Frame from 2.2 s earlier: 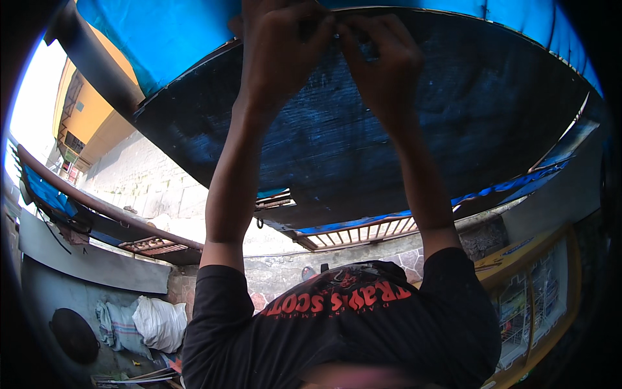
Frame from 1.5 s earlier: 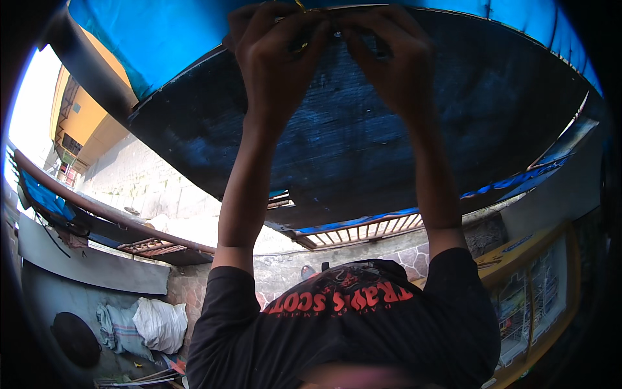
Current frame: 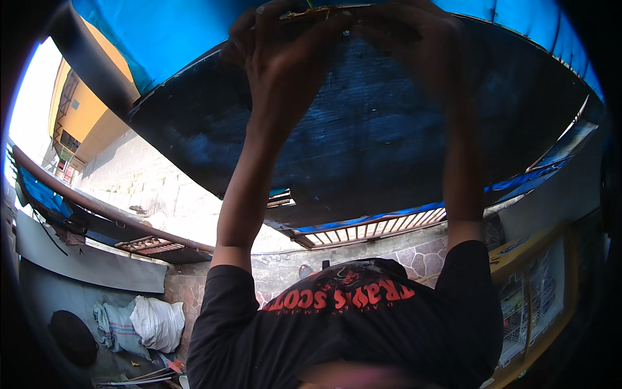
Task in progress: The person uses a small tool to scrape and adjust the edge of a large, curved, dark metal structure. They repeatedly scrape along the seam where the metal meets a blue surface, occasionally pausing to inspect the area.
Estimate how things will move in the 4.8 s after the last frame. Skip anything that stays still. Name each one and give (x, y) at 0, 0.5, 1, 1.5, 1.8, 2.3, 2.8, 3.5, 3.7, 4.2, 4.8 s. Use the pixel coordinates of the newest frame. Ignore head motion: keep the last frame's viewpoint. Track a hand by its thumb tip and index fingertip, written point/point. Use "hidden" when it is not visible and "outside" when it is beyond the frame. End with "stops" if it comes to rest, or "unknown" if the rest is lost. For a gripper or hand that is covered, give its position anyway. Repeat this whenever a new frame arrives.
yellow tie wire: (315, 12) (295, 14) (327, 23) hidden hidden hidden hidden (304, 35) (305, 32) (308, 25) (311, 18)
left hand: (331, 36)/(336, 14) (317, 35)/(317, 17) (345, 43)/(343, 27) (312, 36)/(319, 19) (326, 33)/(321, 18) (332, 37)/(328, 20) (313, 27)/(324, 4) (338, 42)/(329, 25) (316, 44)/(307, 26) (335, 17)/(333, 2) (324, 32)/(316, 20)
right hand: (367, 25)/(365, 10) (347, 19)/(348, 12) (351, 7)/outside (348, 17)/(344, 3) (347, 16)/(348, 5) (349, 13)/(352, 5) (346, 13)/outside (344, 12)/(345, 2) (347, 12)/(348, 1) (333, 31)/(344, 16) (346, 24)/(342, 10)

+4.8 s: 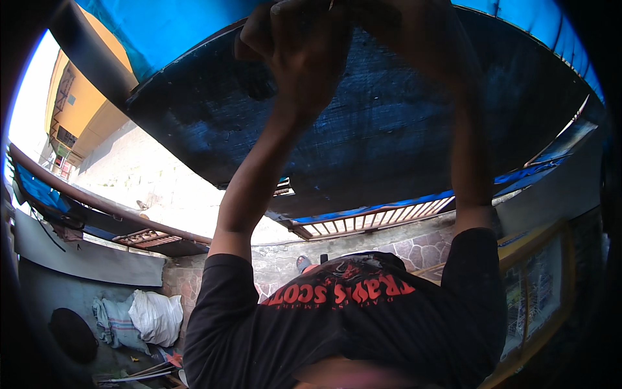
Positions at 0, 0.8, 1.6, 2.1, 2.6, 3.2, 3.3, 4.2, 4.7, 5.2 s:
left hand: (342, 20)/(336, 8) (334, 11)/outside (366, 35)/(366, 16) (352, 16)/outside (355, 15)/(350, 0) (357, 22)/(360, 10) (336, 31)/(339, 17) (344, 20)/(350, 8) (360, 45)/(365, 24) (346, 11)/(358, 1)
right hand: (367, 14)/outside (365, 21)/(374, 6) (379, 8)/outside (379, 6)/outside (376, 5)/outside outside outside (375, 13)/(374, 8) (365, 5)/(382, 5) (372, 14)/outside

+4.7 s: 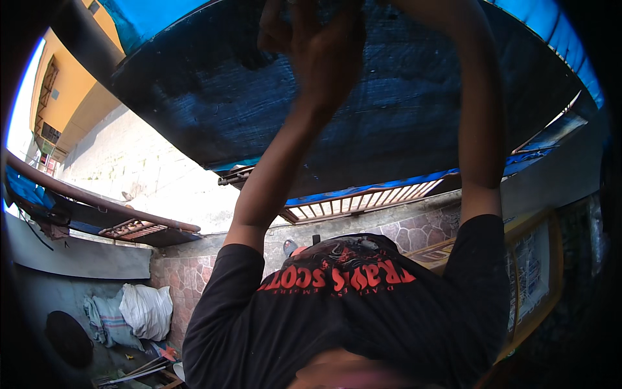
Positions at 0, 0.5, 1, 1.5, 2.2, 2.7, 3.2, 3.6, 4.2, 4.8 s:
left hand: (356, 19)/outside outside outside (329, 2)/outside (332, 5)/outside (336, 1)/outside (342, 7)/outside (349, 10)/outside (347, 3)/outside outside
right hand: outside outside (352, 11)/(364, 4) outside outside outside outside outside outside outside

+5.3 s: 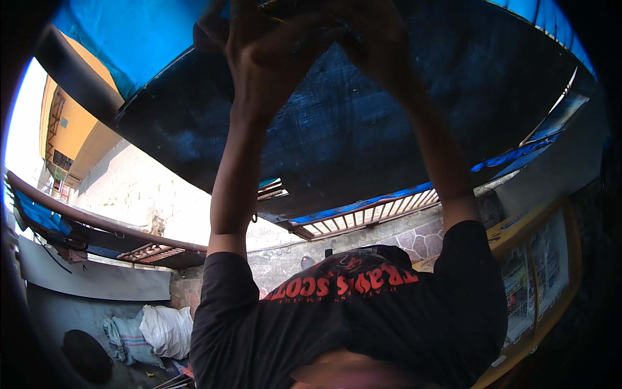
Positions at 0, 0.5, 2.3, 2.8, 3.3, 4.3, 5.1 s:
yellow tie wire: (277, 18) hidden (265, 7) stops
left hand: (309, 16)/(305, 3) (284, 2)/outside (271, 167)/(266, 131) unknown
right hand: (333, 20)/(330, 7) (329, 18)/(330, 8) (389, 132)/(381, 126) (373, 288)/(378, 285) (347, 281)/(350, 276) (373, 309)/(375, 306) (346, 252)/(352, 247)

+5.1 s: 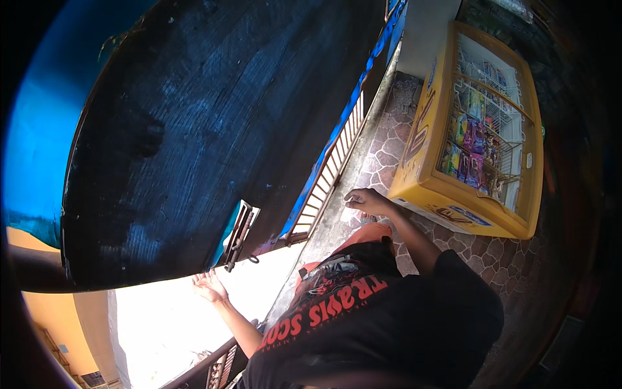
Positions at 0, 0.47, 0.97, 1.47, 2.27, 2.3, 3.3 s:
metal sliding gate with dark panel and blue tarp: (233, 131) (273, 77) (317, 60) (338, 71) (352, 84) (350, 83) (266, 98)
left hand: (188, 280)/(191, 267) (209, 207)/(224, 204) (218, 197)/(237, 195) (224, 198)/(255, 195) (233, 212)/(264, 213) (226, 211)/(256, 211) (194, 265)/(204, 265)
right hand: (345, 206)/(344, 200) (231, 236)/(238, 216) (203, 231)/(224, 208) (203, 243)/(220, 226) (211, 248)/(229, 230) (207, 247)/(224, 229) (198, 312)/(205, 293)

